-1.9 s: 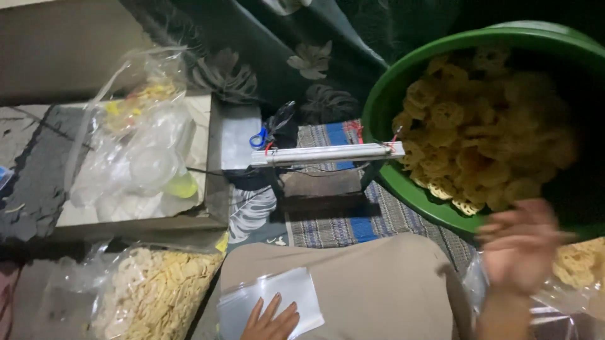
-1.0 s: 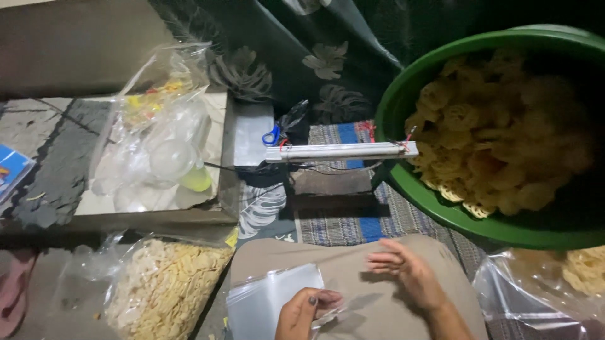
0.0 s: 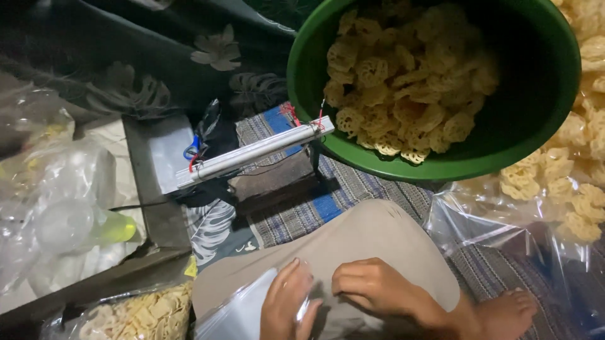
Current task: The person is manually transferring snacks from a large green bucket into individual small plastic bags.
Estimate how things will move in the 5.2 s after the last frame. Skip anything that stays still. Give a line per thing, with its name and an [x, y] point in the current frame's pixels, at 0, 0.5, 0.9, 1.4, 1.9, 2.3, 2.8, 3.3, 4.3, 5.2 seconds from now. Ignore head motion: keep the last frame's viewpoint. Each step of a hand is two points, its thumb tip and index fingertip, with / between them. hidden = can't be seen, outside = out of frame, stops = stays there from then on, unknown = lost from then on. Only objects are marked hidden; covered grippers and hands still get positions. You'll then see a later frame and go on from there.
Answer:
small clear plastic bag: [310, 304] [320, 273] [318, 269] [325, 256] [311, 272] [314, 267] [314, 249] [308, 273] [318, 312] [346, 325]
round yellow lattice cracker: hidden hidden [382, 146] [339, 213] [310, 245] [309, 255] [322, 233] [310, 264] hidden hidden
round yellow lattice cracker: hidden hidden hidden hidden hidden hidden hidden hidden [328, 293] [342, 331]
left hand: [321, 306]/[314, 280] [305, 274]/[304, 272] [300, 274]/[301, 271] [315, 261]/[313, 253] [305, 281]/[305, 278] [312, 286]/[317, 279] [313, 275]/[310, 271] [310, 294]/[307, 275] outside/[332, 332] outside/[332, 299]
right hand: [343, 297]/[343, 293] [360, 193]/[357, 174] [386, 148]/[389, 146] [357, 223]/[353, 196] [336, 249]/[317, 235] [325, 276]/[311, 249] [382, 151]/[377, 145] [361, 126]/[356, 119] [341, 308]/[331, 286] [373, 320]/[344, 310]

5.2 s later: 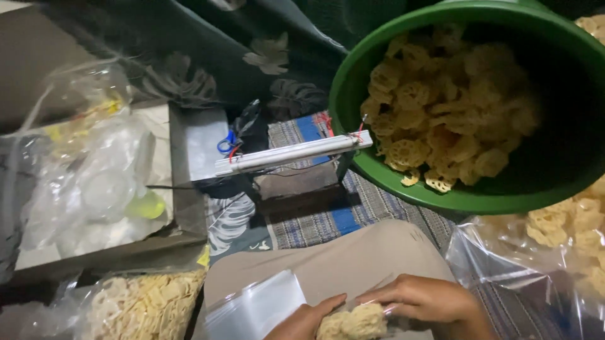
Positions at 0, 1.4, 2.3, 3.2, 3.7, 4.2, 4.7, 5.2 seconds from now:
small clear plastic bag: [359, 318] [323, 257] [308, 253] [353, 296] [351, 295] [355, 317] [320, 290] [277, 243]
round yellow lattice cracker: [354, 323] [323, 253] [303, 261] [329, 307] [335, 314] hidden hidden hidden
handful of yellow lattice crackers: hidden [453, 133] [353, 234] [363, 290] [358, 284] [355, 317] [320, 288] [275, 252]
left hand: [338, 336]/[344, 295] [323, 268]/[318, 232] [302, 281]/[292, 238] [331, 326]/[335, 275] [342, 308]/[344, 274] [360, 333]/[354, 280] [324, 303]/[310, 250] [282, 266]/[250, 204]
right hand: [390, 315]/[361, 302] [436, 132]/[455, 128] [365, 255]/[374, 220] [367, 283]/[366, 274] [371, 272]/[358, 258] [350, 294]/[349, 297] [419, 250]/[435, 215] [399, 238]/[404, 236]

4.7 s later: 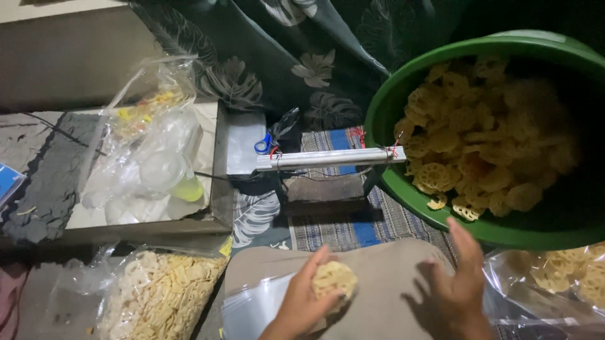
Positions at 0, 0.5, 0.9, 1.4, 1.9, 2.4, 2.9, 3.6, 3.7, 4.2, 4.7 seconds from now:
small clear plastic bag: [334, 282] [305, 227] [328, 241] [361, 252] [351, 224] [339, 215] [333, 212] [322, 215] [324, 211] [323, 204] [322, 203]
handful of yellow lattice crackers: [334, 280] [302, 234] [328, 245] [361, 256] [350, 223] [339, 215] [333, 210] [322, 208] [324, 204] [323, 197] [322, 196]
left hand: [337, 294]/[328, 246] [307, 247]/[284, 192] [333, 258]/[307, 201] [338, 256]/[350, 237] [324, 235]/[319, 240] [309, 215]/[326, 208] [316, 210]/[319, 205] [298, 185]/[299, 185] [297, 182]/[298, 182] [298, 173]/[297, 174] [297, 173]/[296, 174]
right hand: [429, 258]/[447, 226] [409, 252]/[414, 252] [395, 244]/[394, 243] [391, 247]/[390, 239] [391, 236]/[393, 233] [377, 213]/[363, 208] [359, 216]/[358, 213] [348, 183]/[348, 185] [347, 177]/[348, 180] [346, 169]/[348, 172] [346, 168]/[347, 171]

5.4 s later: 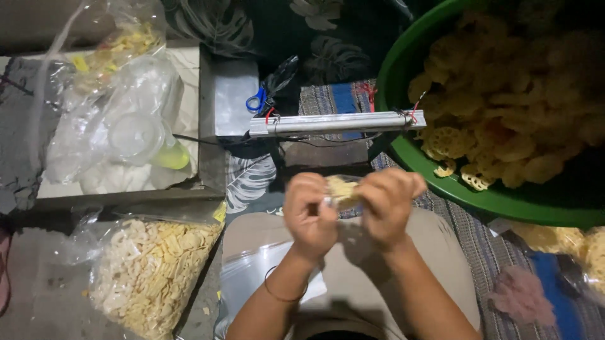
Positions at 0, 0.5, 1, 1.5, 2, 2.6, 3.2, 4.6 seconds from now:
small clear plastic bag: [342, 192] [355, 233] hidden hidden hidden hidden hidden hidden
small clear plastic bag: hidden hidden hidden hidden [354, 278] [365, 294] [385, 248] [412, 223]
handful of yellow lattice crackers: [341, 191] [353, 229] hidden hidden hidden hidden hidden hidden
left hand: [329, 195]/[330, 201] [365, 255]/[333, 192] [274, 262]/[272, 245] [300, 299]/[300, 275] [338, 276]/[356, 261] [368, 295]/[366, 283] [376, 260]/[371, 255] [394, 231]/[393, 231]
right hand: [362, 184]/[354, 184] [346, 263]/[376, 209] outside [395, 240]/[406, 215] [373, 270]/[396, 220] [388, 304]/[386, 298] [422, 221]/[431, 184] [457, 216]/[462, 166]

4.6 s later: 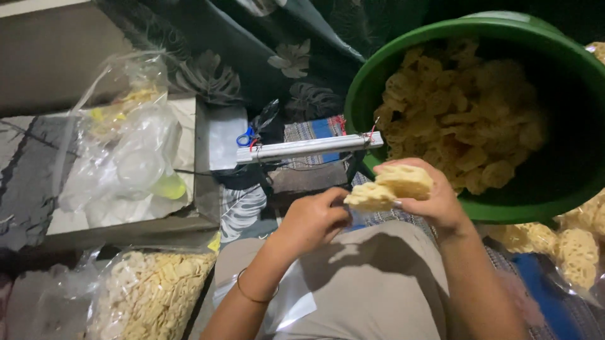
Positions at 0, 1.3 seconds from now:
small clear plastic bag: [357, 215] [332, 213]
handful of yellow lattice crackers: [389, 187] [336, 197]
left hand: [344, 224]/[343, 223] [326, 217]/[327, 217]
right hand: [393, 208]/[392, 167] [350, 208]/[341, 191]

